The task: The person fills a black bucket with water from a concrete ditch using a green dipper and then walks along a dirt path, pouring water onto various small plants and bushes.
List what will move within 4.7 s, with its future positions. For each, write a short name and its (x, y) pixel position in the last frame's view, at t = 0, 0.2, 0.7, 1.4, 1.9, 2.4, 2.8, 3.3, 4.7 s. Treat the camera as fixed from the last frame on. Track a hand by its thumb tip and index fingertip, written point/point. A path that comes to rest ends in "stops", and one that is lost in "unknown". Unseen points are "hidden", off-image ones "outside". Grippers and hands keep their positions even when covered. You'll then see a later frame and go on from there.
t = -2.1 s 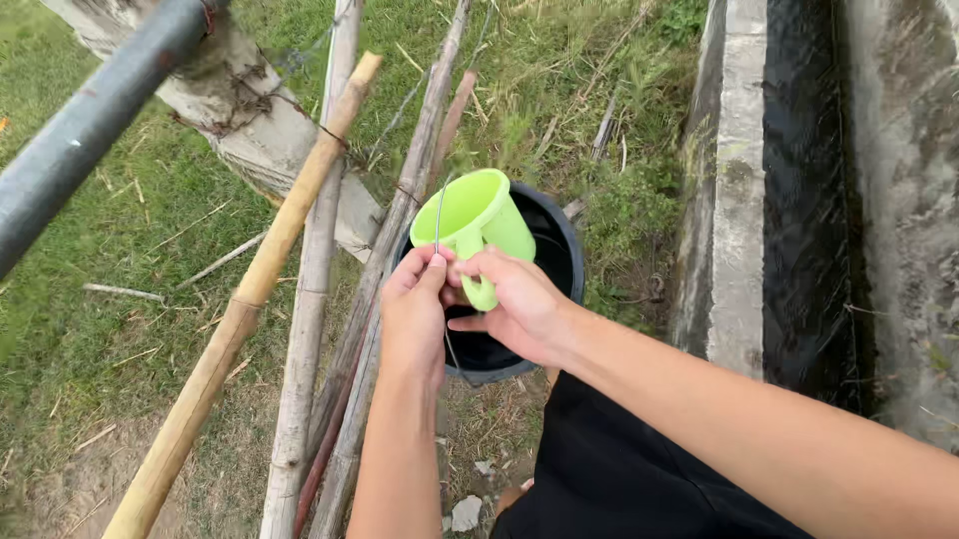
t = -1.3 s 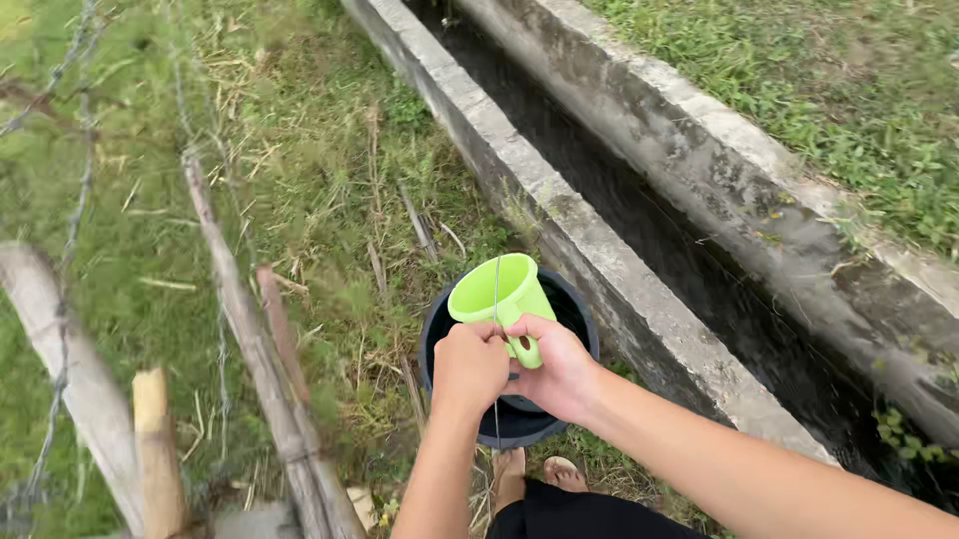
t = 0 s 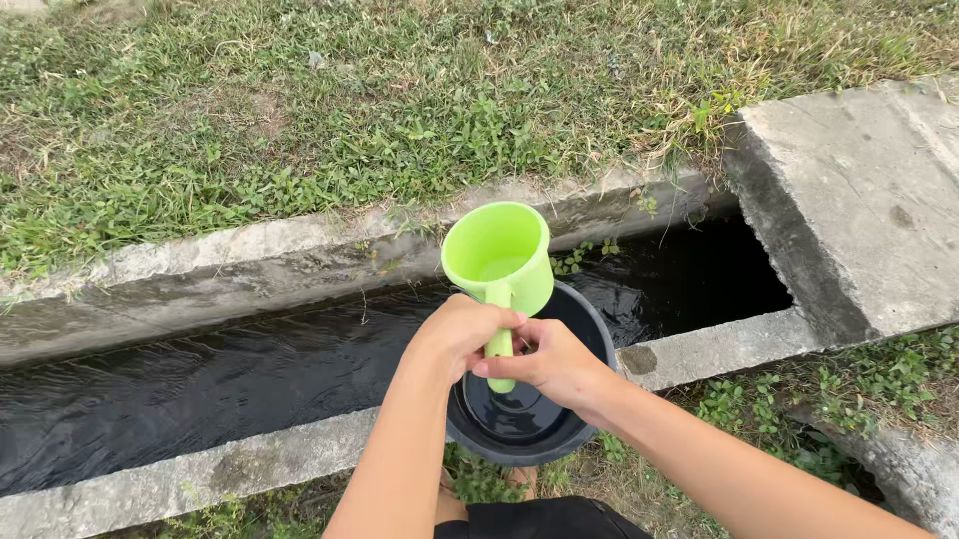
black bucket with wire handle: (527, 382) (497, 387) (549, 263) (573, 333) (555, 327) (544, 318) (542, 321) (538, 312) (562, 324)
green plastic dipper: (498, 262) (509, 255) (314, 252) (431, 335) (436, 314) (448, 298) (454, 295) (446, 293) (463, 183)
left hand: (519, 312)/(519, 321) (496, 295)/(478, 308) (352, 303)/(354, 313) (439, 324)/(435, 331) (454, 328)/(453, 338) (463, 329)/(461, 339) (467, 327)/(465, 338) (458, 332)/(456, 343) (484, 274)/(480, 289)
right hand: (479, 365)/(483, 357) (489, 339)/(496, 324) (604, 203)/(595, 208) (514, 330)/(512, 334) (499, 344)/(497, 347) (500, 355)/(497, 356) (492, 360)/(491, 363) (497, 351)/(509, 350) (581, 269)/(589, 280)

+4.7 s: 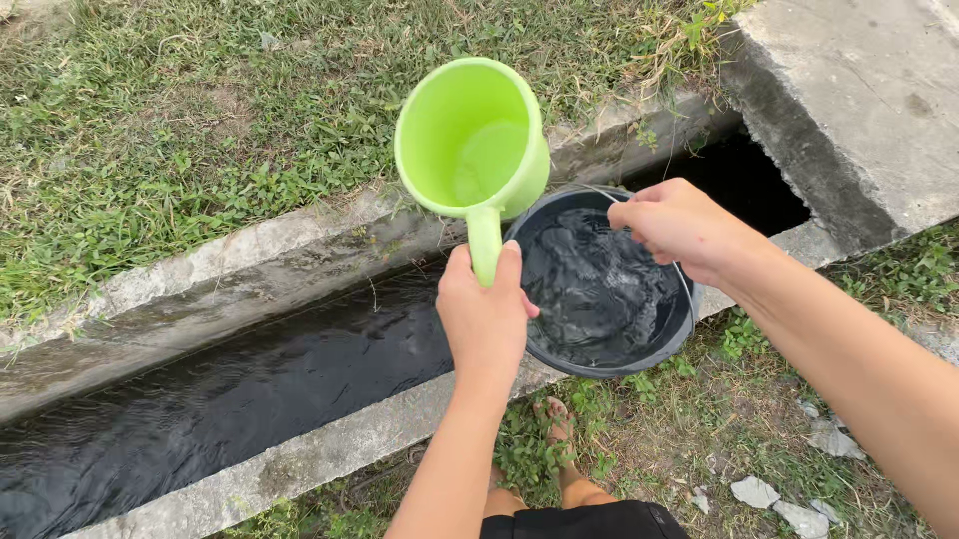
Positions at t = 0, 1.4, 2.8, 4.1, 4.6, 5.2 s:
black bucket with wire handle: (596, 284) (586, 352) (737, 144) outside outside outside
green plastic dipper: (472, 145) (672, 267) outside outside outside outside
left hand: (511, 245)/(508, 262) (624, 334)/(634, 338) (723, 114)/(723, 118) outside outside outside
right hand: (610, 222)/(619, 233) (651, 328)/(646, 341) outside outside outside outside

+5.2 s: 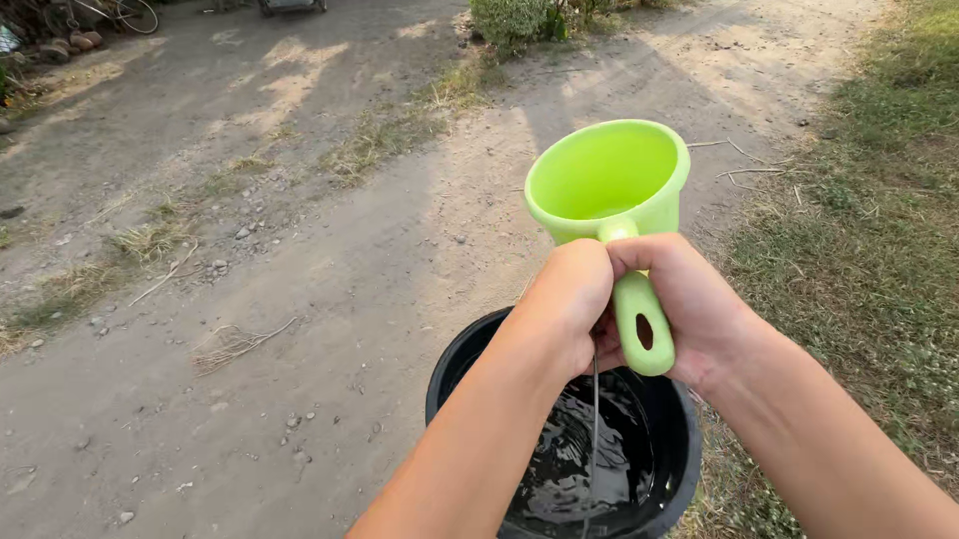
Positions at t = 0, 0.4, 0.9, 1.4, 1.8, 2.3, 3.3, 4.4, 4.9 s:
black bucket with wire handle: (577, 442) (432, 177) (390, 72) (382, 20) outside outside outside outside outside
green plastic dipper: (611, 192) (436, 69) (398, 0) outside outside outside outside outside outside
left hand: (604, 268)/(627, 271) (442, 113)/(455, 114) (405, 27)/(414, 27) outside outside outside outside outside outside
right hand: (599, 264)/(574, 277) (431, 100)/(422, 117) (393, 16)/(389, 27) outside outside outside outside outside outside

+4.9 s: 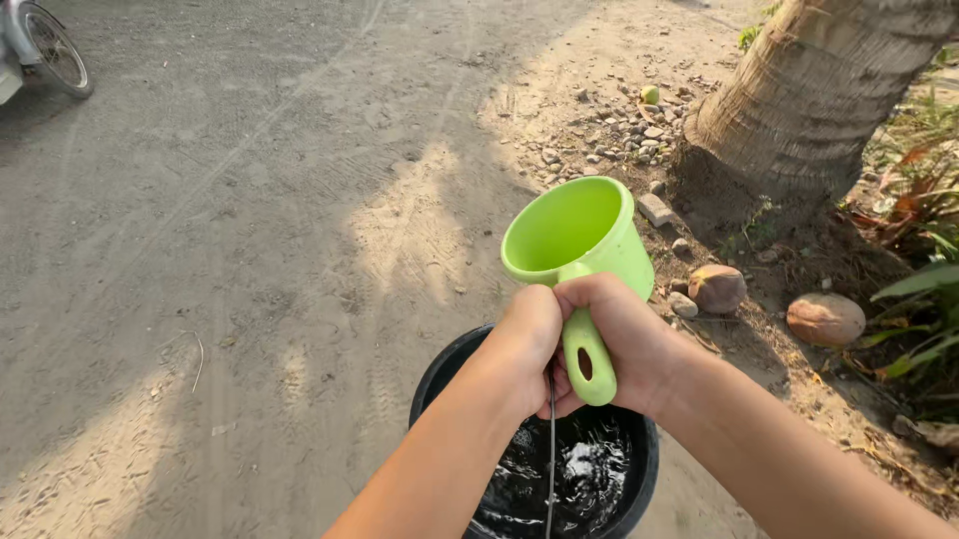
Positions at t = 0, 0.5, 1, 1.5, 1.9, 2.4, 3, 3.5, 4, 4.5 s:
black bucket with wire handle: (551, 457) (504, 96) (521, 7) outside outside outside outside outside outside (728, 3)
green plastic dipper: (577, 240) (541, 1) outside outside outside outside outside outside outside outside
left hand: (558, 301)/(579, 319) (534, 53)/(537, 55) outside outside outside outside outside outside outside (724, 8)/(721, 12)
right hand: (551, 299)/(547, 331) (528, 29)/(520, 39) outside outside outside outside outside outside outside outside

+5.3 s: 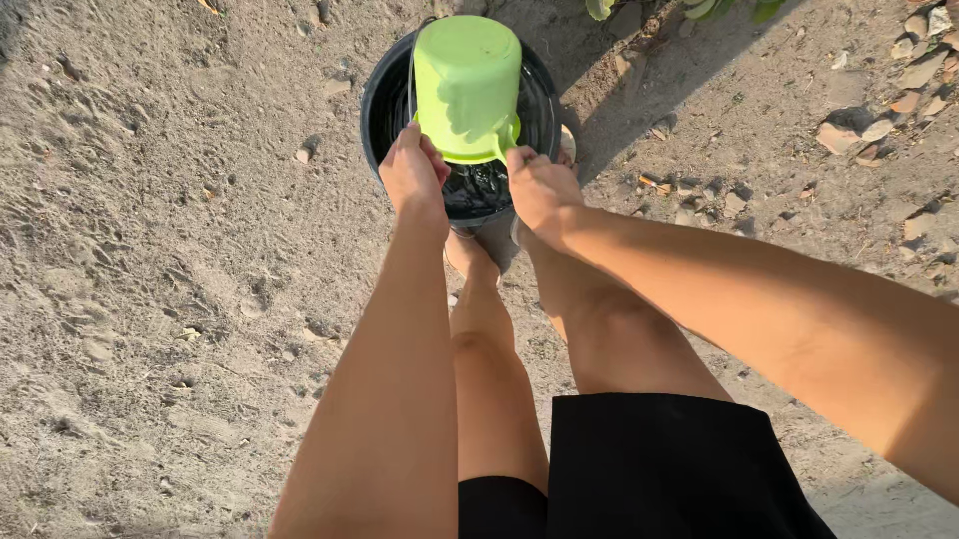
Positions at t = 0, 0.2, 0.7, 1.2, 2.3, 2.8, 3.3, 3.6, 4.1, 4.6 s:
black bucket with wire handle: (457, 135) (459, 115) (450, 122) (471, 125) (406, 80) outside outside outside outside outside
green plastic dipper: (468, 87) (475, 103) (502, 120) (897, 39) outside outside hidden hidden outside hidden
left hand: (413, 124)/(430, 149) (439, 124)/(460, 153) (431, 122)/(450, 142) (464, 101)/(457, 131) outside/(346, 65) outside outside outside outside outside
right hand: (526, 185)/(526, 156) (514, 200)/(514, 173) (551, 214)/(555, 212) (780, 145)/(773, 155) outside (212, 228)/(225, 231) unknown

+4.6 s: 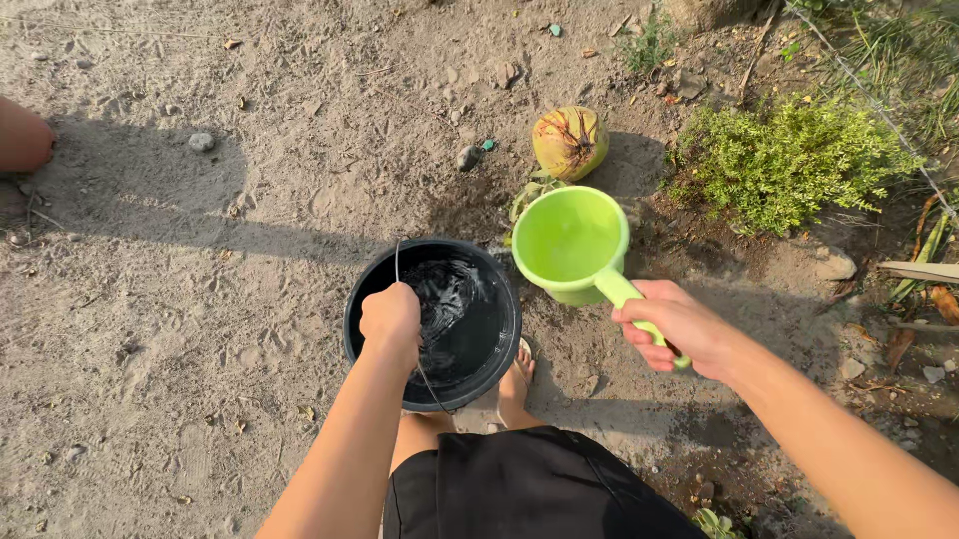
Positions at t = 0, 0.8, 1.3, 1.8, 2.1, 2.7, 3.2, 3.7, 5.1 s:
black bucket with wire handle: (432, 325) (253, 106) outside outside outside outside outside outside outside
green plastic dipper: (572, 244) (264, 151) outside outside outside outside outside outside outside
left hand: (396, 297)/(408, 306) (270, 16)/(282, 52) outside outside outside outside outside outside outside
right hand: (614, 315)/(619, 318) (342, 217)/(335, 208) (380, 5)/(387, 7) outside outside outside outside (690, 3)/(683, 5) outside

